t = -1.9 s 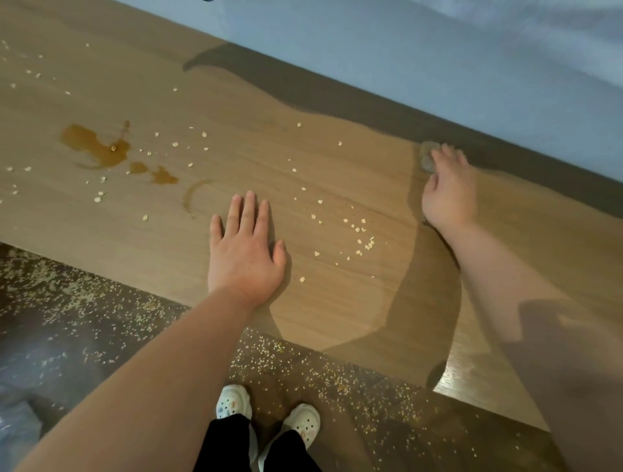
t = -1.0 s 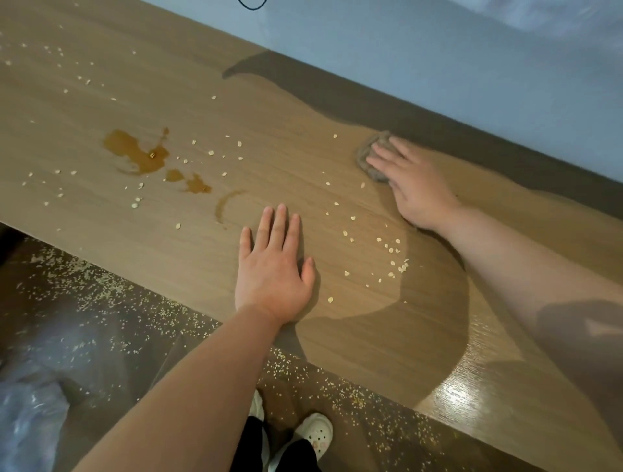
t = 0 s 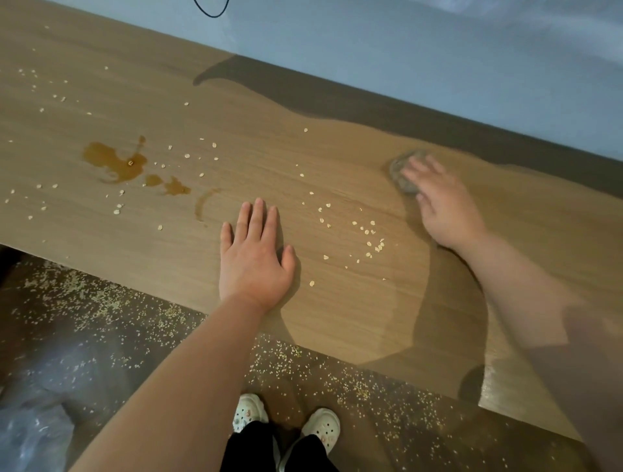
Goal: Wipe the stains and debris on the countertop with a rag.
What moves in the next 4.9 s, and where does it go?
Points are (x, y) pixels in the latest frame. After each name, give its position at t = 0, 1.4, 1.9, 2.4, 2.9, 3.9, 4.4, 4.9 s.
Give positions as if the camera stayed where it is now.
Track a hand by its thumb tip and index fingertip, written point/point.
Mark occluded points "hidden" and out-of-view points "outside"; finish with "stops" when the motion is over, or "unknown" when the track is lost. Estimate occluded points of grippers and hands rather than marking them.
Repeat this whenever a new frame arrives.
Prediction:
gray rag: (407, 173) (433, 277) (418, 291) (398, 274) (382, 247) (357, 174) (308, 113) (300, 147)
left hand: (287, 242)/(269, 202) (286, 240)/(268, 202) (283, 239)/(267, 201) (274, 241)/(268, 202) (274, 249)/(269, 208) stops
right hand: (423, 195)/(405, 169) (420, 313)/(430, 264) (398, 320)/(410, 272) (386, 305)/(409, 257) (393, 277)/(383, 232) (376, 192)/(357, 159) (324, 126)/(298, 109) (322, 161)/(293, 143)

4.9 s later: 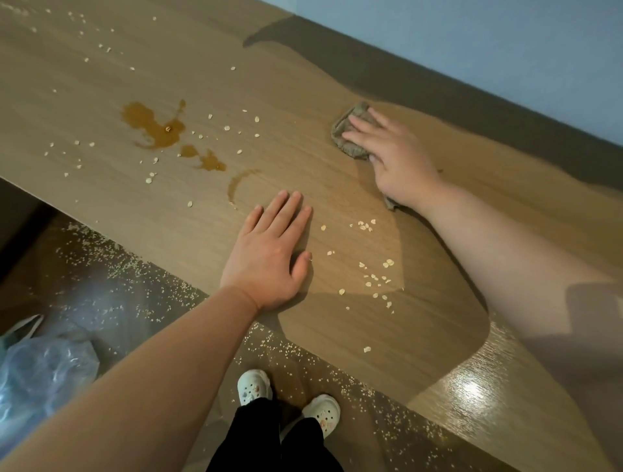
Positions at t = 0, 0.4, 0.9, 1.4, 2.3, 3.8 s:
gray rag: (352, 133) (389, 165) (410, 209) (410, 259) (471, 298) (311, 317)
left hand: (307, 249)/(306, 203) (308, 248)/(306, 202) (308, 248)/(307, 201) (301, 246)/(310, 199) (259, 270)/(280, 214) (253, 264)/(279, 217)
right hand: (374, 152)/(345, 127) (410, 187)/(383, 159) (431, 240)/(405, 205) (427, 296)/(406, 254) (439, 322)/(488, 288) (336, 352)/(307, 299)

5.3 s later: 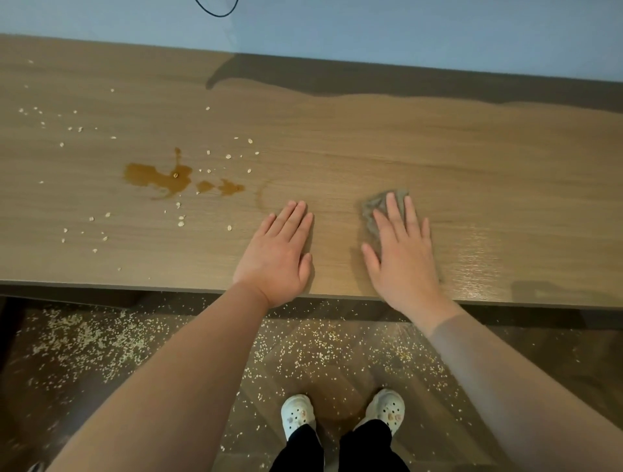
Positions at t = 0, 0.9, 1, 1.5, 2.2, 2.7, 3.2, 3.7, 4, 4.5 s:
gray rag: (384, 214) (368, 207) (391, 178) (382, 191) (289, 188) (295, 197) (282, 218) (270, 206) (339, 175) (321, 155)
left hand: (312, 250)/(310, 207) (310, 248)/(307, 207) (311, 248)/(307, 206) (190, 242)/(173, 201) (164, 235)/(148, 196) stops
right hand: (363, 239)/(377, 204) (364, 210)/(372, 174) (382, 187)/(401, 158) (368, 205)/(393, 180) (293, 205)/(284, 175) (304, 216)/(288, 189) (278, 244)/(281, 204) (255, 228)/(262, 192) (323, 195)/(347, 165) (309, 177)/(329, 146)

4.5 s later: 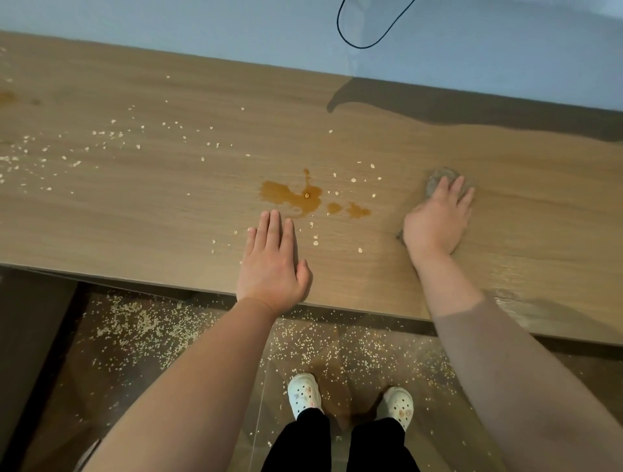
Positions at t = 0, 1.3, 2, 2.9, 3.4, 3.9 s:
gray rag: (443, 186) (437, 164) (393, 138) (382, 121) (319, 152) (341, 149)
left hand: (303, 256)/(285, 215) (246, 203)/(245, 173) stops
right hand: (429, 206)/(450, 178) (430, 183)/(445, 156) (387, 155)/(395, 126) (389, 132)/(389, 104) (342, 161)/(311, 151) (366, 159)/(333, 148)

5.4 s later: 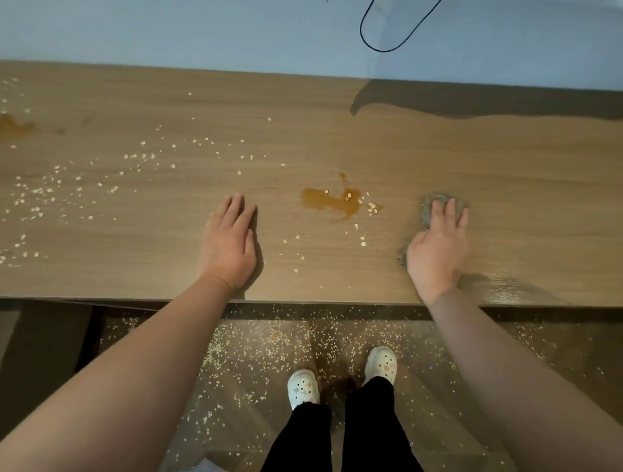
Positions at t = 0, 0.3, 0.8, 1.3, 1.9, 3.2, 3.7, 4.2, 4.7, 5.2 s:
gray rag: (440, 212) (376, 204) (355, 204) (344, 188) (341, 169) (373, 200) (386, 234) (341, 228) (280, 233) (263, 233)
left hand: (247, 226)/(249, 200) (239, 232)/(253, 200) (247, 236)/(255, 201) (248, 236)/(255, 202) (248, 236)/(256, 202) (247, 236)/(255, 200) (249, 238)/(252, 203) (211, 238)/(209, 206) stops
right hand: (428, 230)/(441, 199) (379, 227)/(372, 191) (366, 228)/(350, 191) (367, 207)/(337, 180) (369, 182)/(333, 167) (396, 218)/(365, 194) (402, 257)/(380, 221) (331, 253)/(334, 210) (293, 253)/(269, 221) (282, 252)/(250, 224)

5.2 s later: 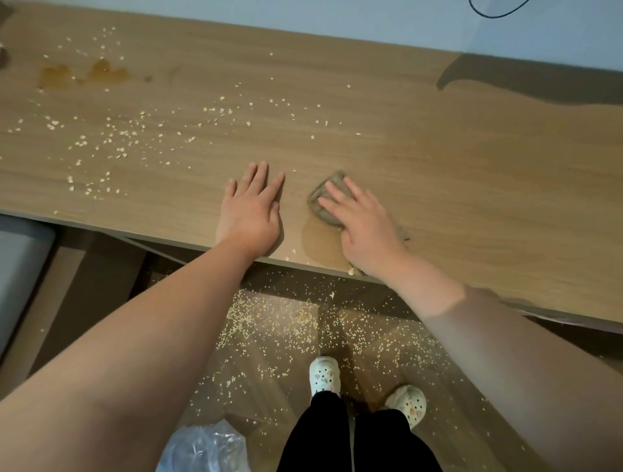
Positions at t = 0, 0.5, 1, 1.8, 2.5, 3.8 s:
gray rag: (330, 200) (433, 188) (284, 245) (441, 162) (489, 211) (380, 150)
left hand: (274, 198)/(278, 165) (273, 197)/(278, 165) (258, 194)/(277, 168) (284, 190)/(267, 154) (283, 192)/(263, 156) (286, 185)/(260, 152)
right hand: (346, 222)/(318, 189) (449, 212)/(432, 171) (298, 278)/(270, 247) (438, 186)/(433, 152) (471, 236)/(478, 198) (395, 172)/(378, 137)

